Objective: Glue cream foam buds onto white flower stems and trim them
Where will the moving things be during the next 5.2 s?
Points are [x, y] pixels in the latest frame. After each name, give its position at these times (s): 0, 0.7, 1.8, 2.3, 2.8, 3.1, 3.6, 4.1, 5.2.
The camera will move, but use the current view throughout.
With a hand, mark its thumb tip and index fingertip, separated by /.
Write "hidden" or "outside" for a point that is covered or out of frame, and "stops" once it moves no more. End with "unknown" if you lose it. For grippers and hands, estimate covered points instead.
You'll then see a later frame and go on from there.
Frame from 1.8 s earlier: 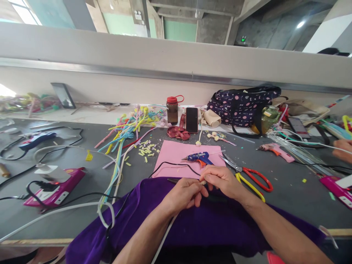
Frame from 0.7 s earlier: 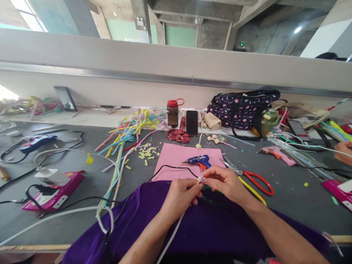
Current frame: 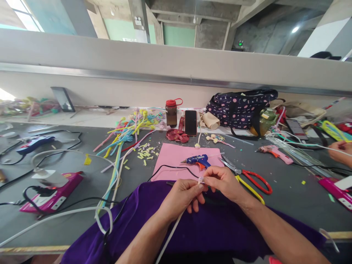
white fuzzy flower stem: [175, 227] [179, 219] [180, 218] [180, 219] [182, 219] [182, 219] [180, 217] [176, 215] [170, 210]
left hand: [206, 185]/[208, 193] [201, 180]/[206, 189] [200, 181]/[206, 190] [199, 180]/[206, 190] [200, 183]/[208, 194] [202, 183]/[209, 195] [201, 181]/[201, 188] [197, 177]/[197, 183] [181, 165]/[183, 169]
right hand: [203, 179]/[204, 183] [203, 176]/[204, 179] [199, 176]/[201, 182] [200, 175]/[200, 183] [205, 175]/[201, 184] [201, 179]/[200, 185] [202, 176]/[199, 179] [202, 173]/[202, 181] [215, 164]/[222, 177]

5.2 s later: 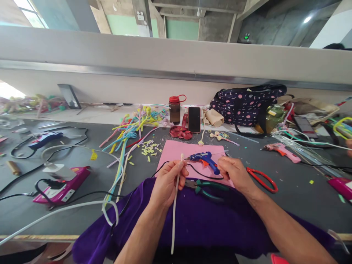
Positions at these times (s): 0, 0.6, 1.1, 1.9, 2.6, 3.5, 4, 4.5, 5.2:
white fuzzy flower stem: [174, 205] [159, 200] [161, 195] [163, 201] [167, 201] [167, 202] [169, 202] [177, 200] [172, 199]
blue hot glue gun: [203, 158] [203, 158] [203, 158] [203, 157] [217, 148] [218, 150] [220, 155] [218, 159] [221, 159]
left hand: [184, 162]/[187, 165] [174, 163]/[175, 169] [177, 167]/[179, 172] [183, 162]/[185, 167] [182, 161]/[186, 164] [178, 162]/[180, 166] [181, 162]/[185, 165] stops
right hand: [219, 161]/[226, 174] [200, 188]/[195, 184] [199, 197]/[193, 194] [204, 167]/[211, 163] [216, 164]/[215, 158] [219, 167]/[215, 161] [222, 168]/[215, 169] [220, 172]/[220, 184] [221, 170]/[217, 177]

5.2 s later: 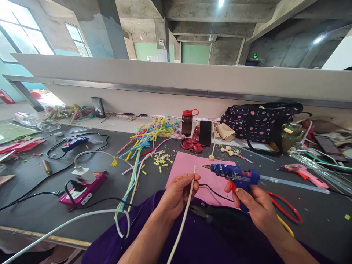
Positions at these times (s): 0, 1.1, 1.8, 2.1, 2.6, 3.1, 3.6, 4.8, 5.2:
blue hot glue gun: [238, 176] [235, 177] [234, 178] [234, 178] [233, 177] [233, 178] [231, 180] stops
left hand: [194, 174]/[199, 179] [199, 179]/[198, 184] stops
right hand: [238, 189]/[233, 195] [236, 191]/[228, 192] [235, 191]/[228, 192] [234, 191]/[229, 196] [235, 192]/[229, 197] [234, 192]/[234, 204] [232, 194]/[231, 204] stops

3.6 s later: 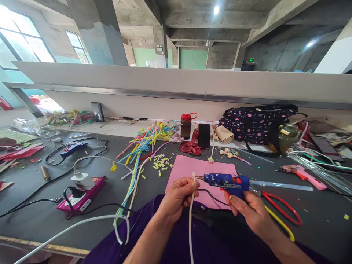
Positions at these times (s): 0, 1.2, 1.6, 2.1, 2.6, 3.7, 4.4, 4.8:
blue hot glue gun: [229, 183] [229, 182] [229, 182] [230, 180] [214, 174] [210, 173] stops
small pale bud piece: [203, 208] [203, 208] [203, 208] [203, 208] [203, 208] hidden hidden [201, 182]
right hand: [231, 197]/[231, 207] [231, 197]/[229, 204] [230, 196]/[230, 206] [232, 191]/[229, 196] [220, 179]/[219, 180] [205, 207]/[200, 209] [206, 204]/[207, 205] [204, 185]/[206, 185]

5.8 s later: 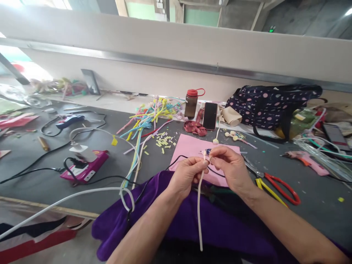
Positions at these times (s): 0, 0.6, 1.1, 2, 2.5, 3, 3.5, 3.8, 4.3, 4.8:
white fuzzy flower stem: [199, 199] [199, 202] [196, 201] [196, 200] [197, 200] [196, 200] [193, 200] [193, 200] [194, 200] [184, 199]
small pale bud piece: [210, 161] [209, 159] [213, 153] [208, 158] [209, 157] [209, 163] [209, 163] [210, 163] [214, 159] [218, 157]
left hand: [209, 161]/[207, 167] [207, 160]/[206, 168] [207, 161]/[204, 166] [207, 162]/[205, 168] [207, 161]/[205, 168] [208, 162]/[205, 170] [207, 163]/[205, 171] [208, 163]/[205, 172] [207, 163]/[209, 169] [209, 166]/[212, 173]
right hand: [211, 160]/[213, 157] [210, 162]/[208, 158] [214, 156]/[213, 155] [211, 163]/[208, 160] [212, 160]/[214, 163] [211, 165]/[213, 169] [210, 165]/[212, 168] [210, 164]/[212, 167] [216, 160]/[215, 163] [219, 155]/[218, 158]

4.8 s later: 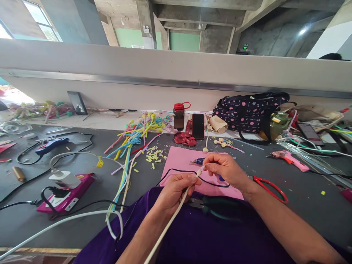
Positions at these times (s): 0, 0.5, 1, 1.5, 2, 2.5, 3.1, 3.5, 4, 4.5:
white fuzzy flower stem: [173, 217] [171, 215] [166, 218] [169, 218] [171, 218] [170, 220] [170, 220] [170, 221] [171, 221] [164, 218]
small pale bud piece: [202, 169] [203, 174] [203, 177] stops
left hand: [197, 177]/[200, 184] [198, 180]/[201, 188] [198, 181]/[200, 190] [198, 182]/[202, 191] [200, 183]/[203, 192] [200, 182]/[203, 191] [199, 183]/[203, 191] [200, 183]/[203, 191] [200, 182]/[203, 191] [197, 181]/[201, 190]
right hand: [204, 166]/[204, 169] [205, 171]/[205, 173] [206, 173]/[207, 175] [206, 176]/[206, 179] [205, 176]/[207, 180] [205, 175]/[208, 179] [206, 175]/[209, 180] [206, 176]/[208, 182] [205, 175]/[210, 181] [207, 169]/[203, 171]

